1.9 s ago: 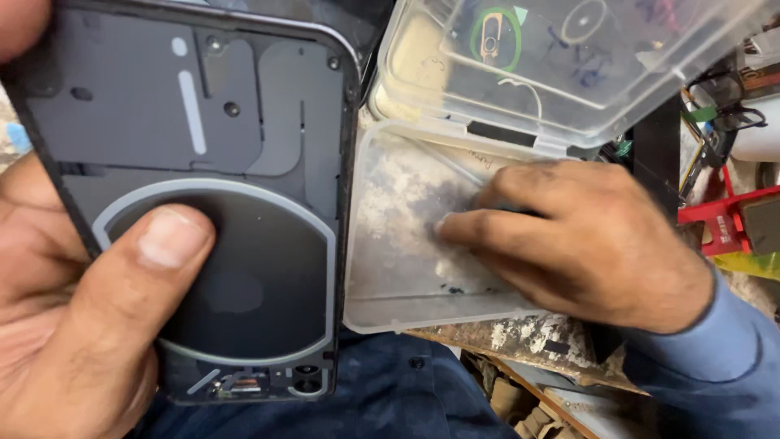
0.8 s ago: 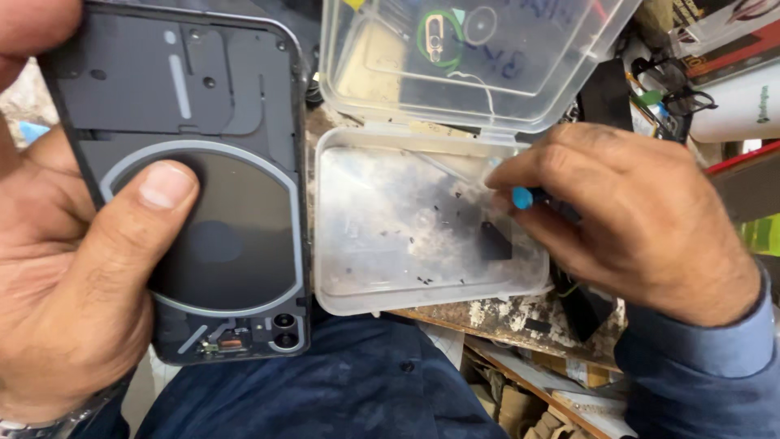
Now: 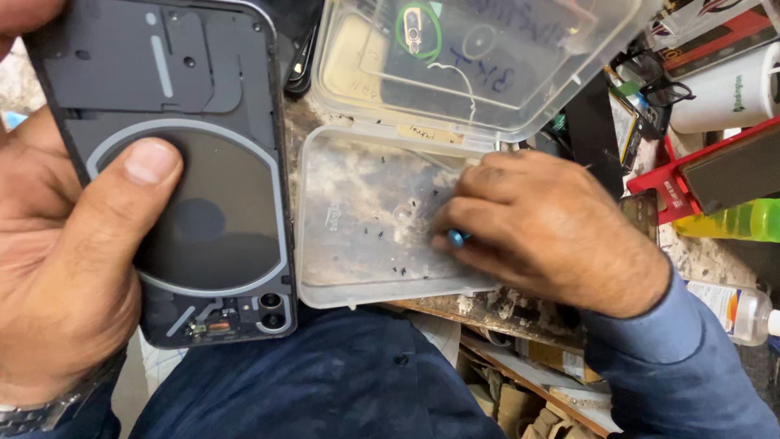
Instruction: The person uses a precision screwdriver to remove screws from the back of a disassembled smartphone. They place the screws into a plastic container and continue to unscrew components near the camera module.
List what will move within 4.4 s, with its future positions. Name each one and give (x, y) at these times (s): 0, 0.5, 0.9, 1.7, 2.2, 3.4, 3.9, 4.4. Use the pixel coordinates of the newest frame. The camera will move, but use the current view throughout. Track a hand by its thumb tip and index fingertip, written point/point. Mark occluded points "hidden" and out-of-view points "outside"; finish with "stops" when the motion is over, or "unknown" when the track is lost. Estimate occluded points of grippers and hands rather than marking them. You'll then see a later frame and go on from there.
dark smartphone with exposed back: (177, 174) (199, 210) (208, 227) (197, 220) (246, 248) (389, 245) (415, 363) (390, 351)
blue precision screwdriver: (457, 238) (455, 278) (458, 264) (446, 282) (486, 278) (744, 420) (605, 364) (541, 312)
clear plastic box with hinged lid: (420, 134) (440, 176) (440, 180) (409, 135) stops
left hand: (157, 151)/(189, 105) (170, 182)/(157, 80) (185, 202)/(94, 64) (157, 186)/outside (220, 173)/outside (381, 216)/(362, 80) (427, 338)/(448, 156) (420, 347)/(434, 170)
right hand: (440, 251)/(450, 224) (429, 298)/(448, 264) (439, 279)/(439, 256) (440, 302)/(426, 270) (473, 290)/(466, 270) (686, 322)/(706, 327) (538, 286)/(559, 290) (461, 246)/(483, 242)

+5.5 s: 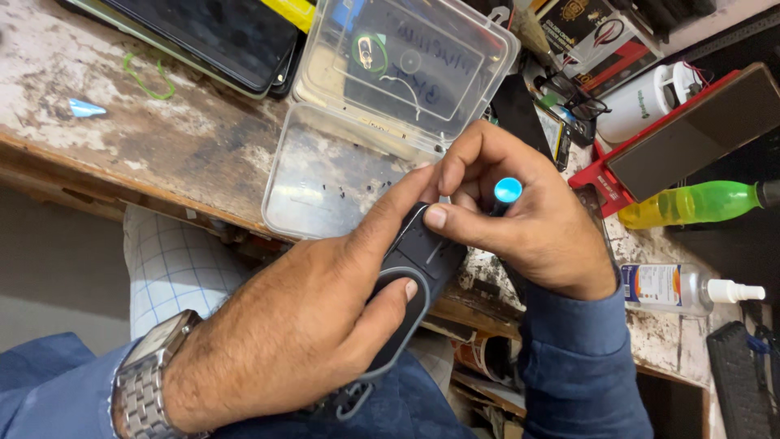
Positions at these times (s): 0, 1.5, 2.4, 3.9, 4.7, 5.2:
dark smartphone with exposed back: (392, 305) (373, 307) (371, 306) (375, 302) stops
blue precision screwdriver: (506, 193) (563, 232) (520, 227) (493, 207) (489, 200) (481, 198)
left hand: (410, 293)/(410, 155) (400, 271)/(413, 159) (400, 273)/(412, 156) (396, 272)/(405, 156) (391, 269)/(395, 154) (392, 264)/(395, 147)
right hand: (430, 219)/(452, 191) (558, 223)/(637, 216) (497, 228)/(553, 213) (488, 246)/(500, 191) (489, 228)/(507, 180) (479, 224)/(510, 185)

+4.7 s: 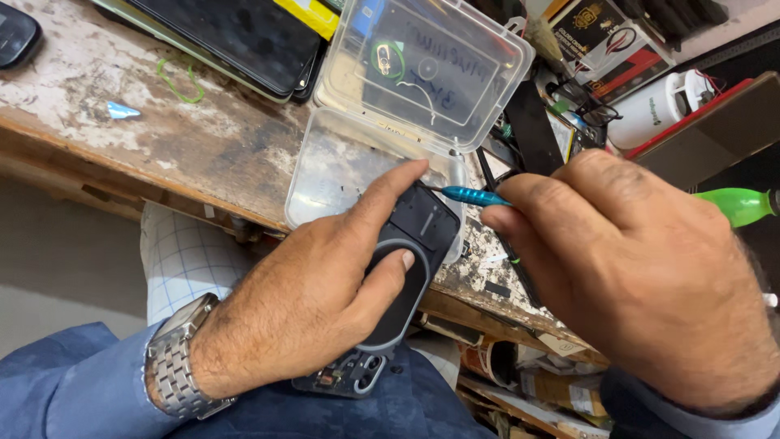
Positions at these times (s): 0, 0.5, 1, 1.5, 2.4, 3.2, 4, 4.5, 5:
dark smartphone with exposed back: (385, 290) (385, 290) (386, 291) (384, 291) (313, 239) (285, 231) (355, 291) (352, 295) (353, 297)
blue precision screwdriver: (497, 200) (490, 198) (492, 197) (455, 195) (511, 159) (396, 177) (415, 209) (401, 223) (376, 243)
left hand: (404, 264)/(410, 157) (405, 259)/(410, 151) (402, 258)/(409, 153) (409, 256)/(410, 149) (316, 208)/(302, 93) (280, 197)/(247, 89) (365, 269)/(355, 152) (372, 272)/(362, 155) (366, 278)/(366, 155)
right hand: (497, 227)/(515, 182) (488, 222)/(517, 186) (478, 219)/(514, 184) (475, 220)/(472, 196) (472, 178)/(470, 153) (376, 187)/(380, 173) (393, 209)/(386, 188) (392, 208)/(379, 195) (399, 225)/(373, 193)

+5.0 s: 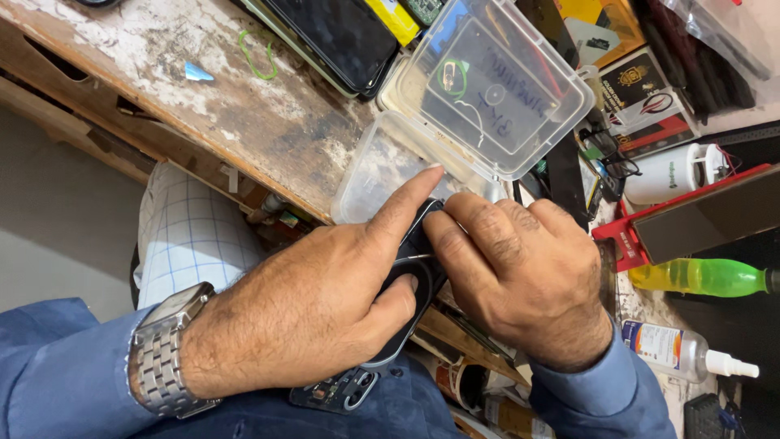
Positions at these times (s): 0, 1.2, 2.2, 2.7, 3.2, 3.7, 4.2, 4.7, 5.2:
dark smartphone with exposed back: (388, 307) (410, 326) (401, 341) stops
blue precision screwdriver: (424, 257) (500, 204) (504, 223) (494, 246) (488, 249) (505, 246) (509, 247) (518, 248) (518, 237)
left hand: (407, 291)/(426, 163) (427, 302)/(453, 169) (432, 310)/(454, 176) (420, 309)/(443, 178) (423, 319)/(449, 185) (428, 319)/(460, 179) (425, 321)/(456, 181) (427, 317)/(459, 174) (425, 319)/(457, 183)
right hand: (449, 243)/(433, 206) (451, 236)/(455, 198) (460, 238)/(465, 208) (460, 253)/(459, 235) (458, 256)/(459, 242) (462, 250)/(465, 244) (460, 252)/(463, 244) (462, 252)/(467, 242) (461, 251)/(474, 235)

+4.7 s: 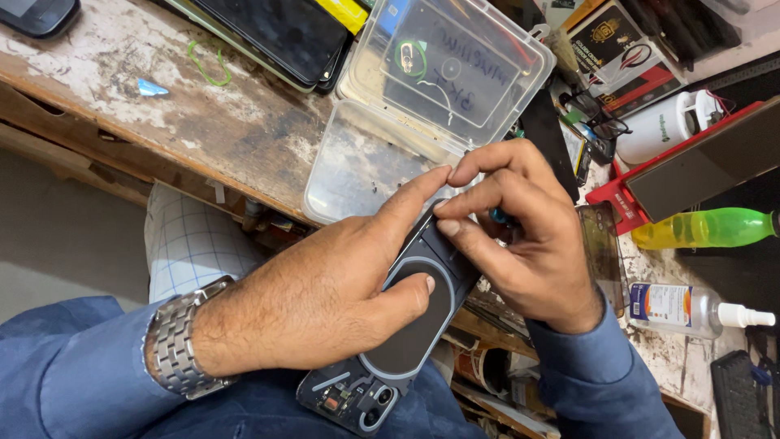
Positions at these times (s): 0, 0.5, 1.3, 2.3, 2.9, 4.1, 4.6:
blue precision screwdriver: (497, 215) (496, 205) (490, 215) (488, 231) (493, 230) (485, 210) (535, 228)
left hand: (421, 288)/(434, 156) (418, 289)/(434, 165) (419, 287)/(429, 171) (427, 293)/(436, 181) (417, 292)/(440, 173) (422, 292)/(444, 175) (413, 281)/(444, 181)
right hand: (448, 227)/(450, 216) (447, 226)/(456, 209) (441, 228)/(444, 217) (449, 238)/(458, 229) (450, 235)/(459, 225) (446, 235)/(454, 199) (523, 231)/(538, 211)

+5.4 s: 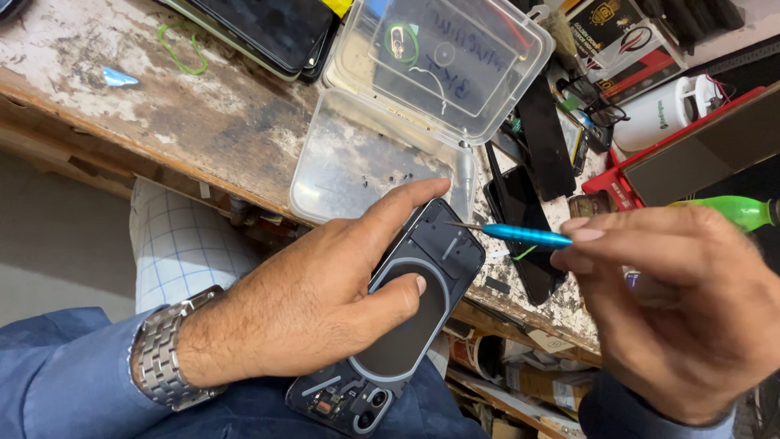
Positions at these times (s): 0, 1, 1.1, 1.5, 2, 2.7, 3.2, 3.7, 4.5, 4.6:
dark smartphone with exposed back: (392, 317) (395, 319) (395, 318) (395, 315) (395, 318) (396, 319) (398, 319) (396, 318) (408, 312) (412, 314)
blue precision screwdriver: (536, 237) (525, 240) (524, 240) (517, 239) (516, 241) (509, 244) (508, 240) (504, 237) (494, 237) (493, 237)
right hand: (575, 244)/(597, 235) (549, 265)/(566, 243) (551, 263)/(562, 244) (536, 257)/(552, 228) (533, 255)/(554, 230) (516, 279)/(519, 228) (511, 272)/(535, 221) (500, 268)/(528, 218) (510, 294)/(516, 222) (530, 313)/(517, 234)

